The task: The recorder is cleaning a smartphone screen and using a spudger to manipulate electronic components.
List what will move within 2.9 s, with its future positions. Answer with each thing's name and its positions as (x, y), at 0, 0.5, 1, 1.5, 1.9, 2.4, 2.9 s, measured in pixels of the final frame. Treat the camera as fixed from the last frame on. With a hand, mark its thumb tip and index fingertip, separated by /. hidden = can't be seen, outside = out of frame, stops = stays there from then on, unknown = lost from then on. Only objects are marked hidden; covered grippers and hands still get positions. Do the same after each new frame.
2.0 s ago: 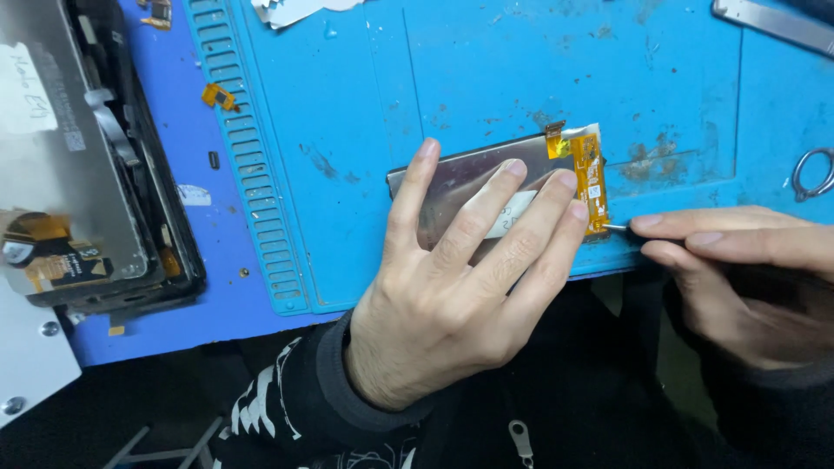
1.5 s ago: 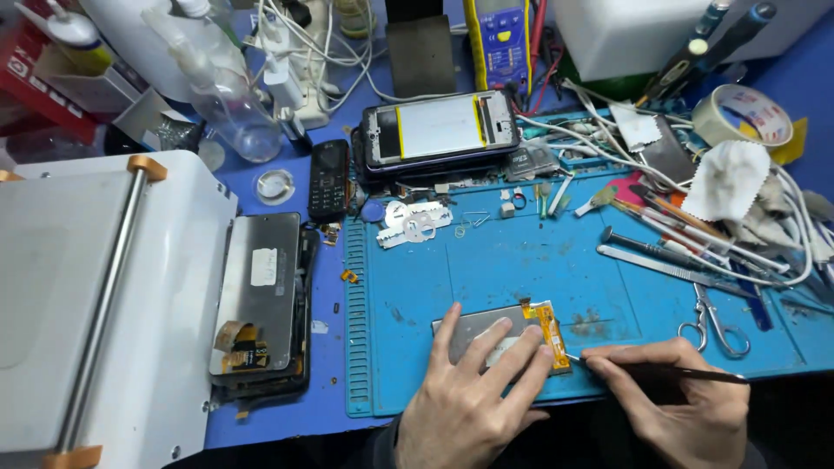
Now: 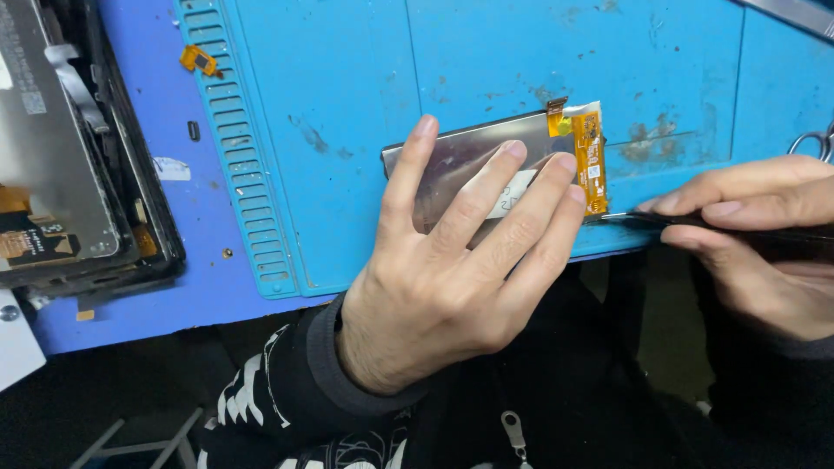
black tweezers: (730, 229) (727, 225) (729, 225) (731, 217) (749, 209) (756, 260) (823, 191)
left hand: (541, 236)/(554, 201) (543, 238)/(555, 206) (543, 240)/(561, 203) (543, 242)/(563, 205) (568, 278)/(569, 208) (538, 272)/(560, 259) (537, 278)/(556, 272)
right hand: (676, 225)/(723, 205) (661, 229)/(705, 207) (668, 220)/(692, 209) (666, 207)/(671, 219) (685, 198)/(687, 212) (633, 249)/(692, 253) (792, 191)/(777, 192)

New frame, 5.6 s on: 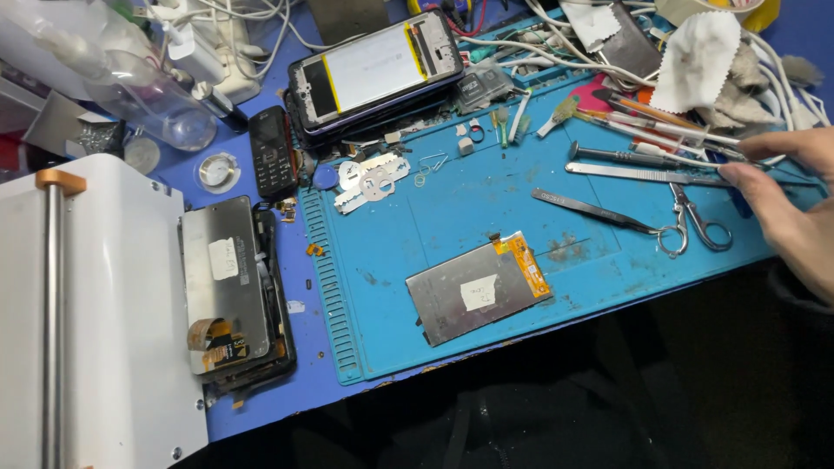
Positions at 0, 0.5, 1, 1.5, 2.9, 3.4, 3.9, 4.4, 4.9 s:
metal-handled blade spudger: hidden hidden hidden (831, 173) (642, 263) (621, 293) (609, 316) stops
right hand: (729, 171)/(752, 163) (770, 160)/(792, 149) (689, 187)/(695, 165) (812, 157)/(816, 147) (636, 254)/(618, 256) (581, 284)/(602, 280) (557, 295)/(582, 302) stops

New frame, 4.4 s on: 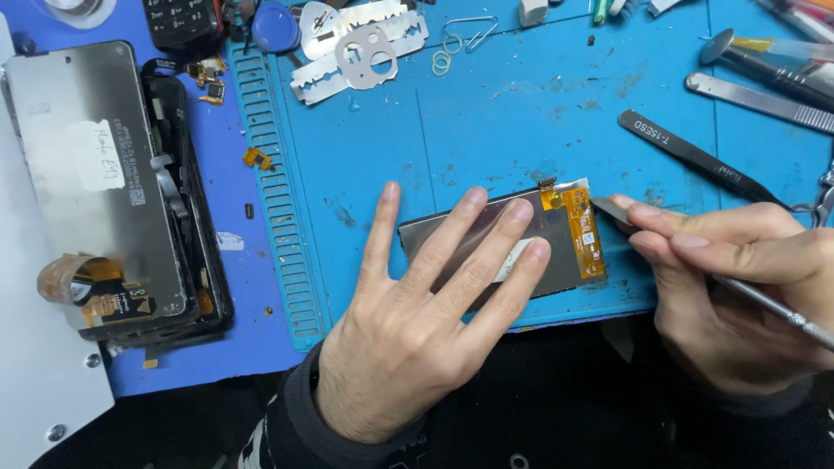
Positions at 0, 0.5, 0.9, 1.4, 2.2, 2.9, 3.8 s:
metal-handled blade spudger: (719, 275) (722, 278) (723, 283) (725, 286) (719, 281) (702, 264) (638, 254)
left hand: (502, 300)/(536, 247) (502, 300)/(537, 248) (503, 301)/(535, 251) (500, 304)/(536, 252) (500, 310)/(537, 254) (513, 347)/(511, 313) (495, 341)/(485, 314)
right hand: (646, 222)/(667, 245) (645, 225)/(679, 246) (643, 222)/(684, 239) (643, 225)/(681, 244) (636, 219)/(681, 235) (606, 218)/(631, 214) (552, 220)/(599, 219)

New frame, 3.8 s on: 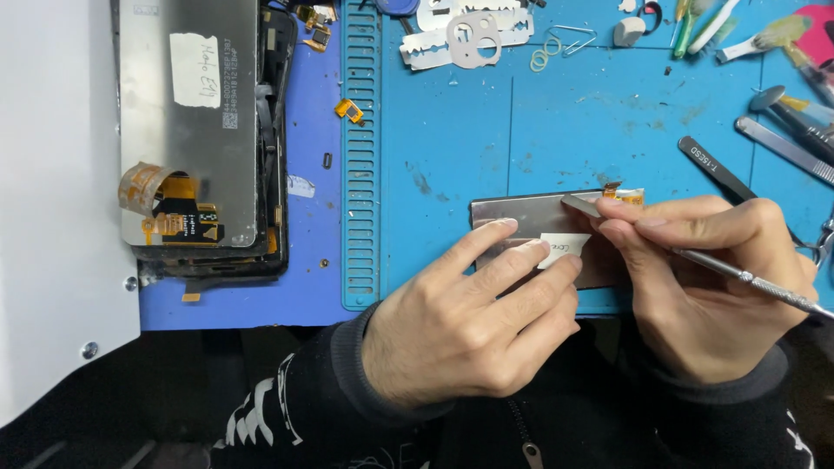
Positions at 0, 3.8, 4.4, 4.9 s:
white cleaning cloth with zigzag edges: hidden hidden (610, 226) (519, 233)
left hand: (563, 320)/(557, 294) (501, 408)/(503, 374) (522, 314)/(477, 177) (505, 323)/(465, 179)

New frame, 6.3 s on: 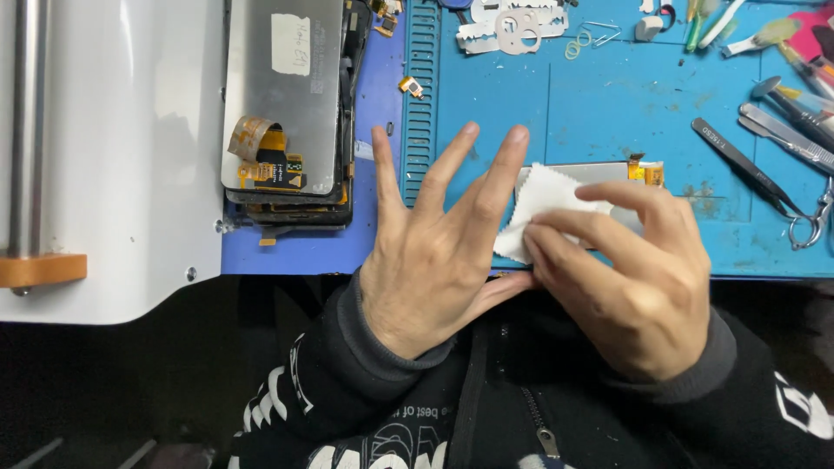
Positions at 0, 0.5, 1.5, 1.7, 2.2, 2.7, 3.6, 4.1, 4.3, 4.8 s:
white cleaning cloth with zigzag edges: (545, 208) (543, 157) (551, 157) (552, 158) (555, 192) (561, 213) (548, 230) (539, 178) (539, 203) (540, 177)
left hand: (536, 288)/(514, 143) (537, 290)/(509, 141) (539, 288)/(512, 141) (537, 287)/(517, 140) (546, 272)/(526, 122) (547, 279)/(525, 126) (544, 278)/(506, 139) (532, 284)/(506, 137) (538, 282)/(505, 139) (528, 282)/(509, 141)
right hand: (543, 237)/(533, 209) (531, 215)/(528, 195) (536, 209)/(537, 191) (535, 222)/(536, 199) (541, 230)/(546, 199) (544, 238)/(549, 213) (549, 278)/(536, 254) (520, 246)/(519, 175) (525, 271)/(517, 208) (520, 247)/(519, 175)

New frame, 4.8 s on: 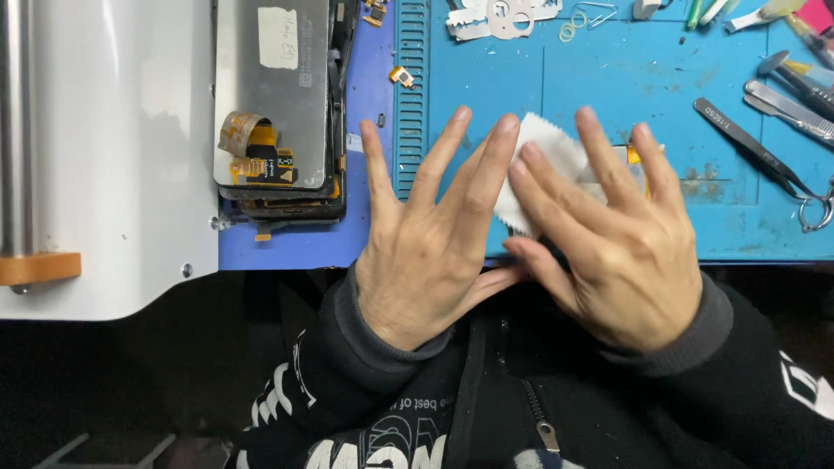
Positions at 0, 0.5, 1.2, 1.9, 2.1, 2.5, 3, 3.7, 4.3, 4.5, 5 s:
white cleaning cloth with zigzag edges: (541, 169) (540, 173) (551, 194) (584, 164) (551, 228) (551, 229) (552, 172) (549, 229) (625, 233) (580, 233) (643, 219)
left hand: (531, 277)/(506, 133) (531, 282)/(508, 138) (538, 280)/(510, 141) (539, 282)/(514, 142) (536, 287)/(517, 144) (547, 280)/(514, 138) (535, 276)/(515, 140) (549, 277)/(511, 133) (538, 283)/(524, 145) (525, 284)/(527, 146) (541, 279)/(523, 144)
right hand: (522, 241)/(519, 168) (519, 266)/(521, 185) (530, 271)/(529, 204) (549, 247)/(560, 184) (532, 299)/(532, 231) (544, 306)/(536, 239) (522, 243)/(524, 174) (542, 306)/(536, 237) (617, 284)/(613, 230) (585, 292)/(569, 240) (631, 272)/(625, 220)

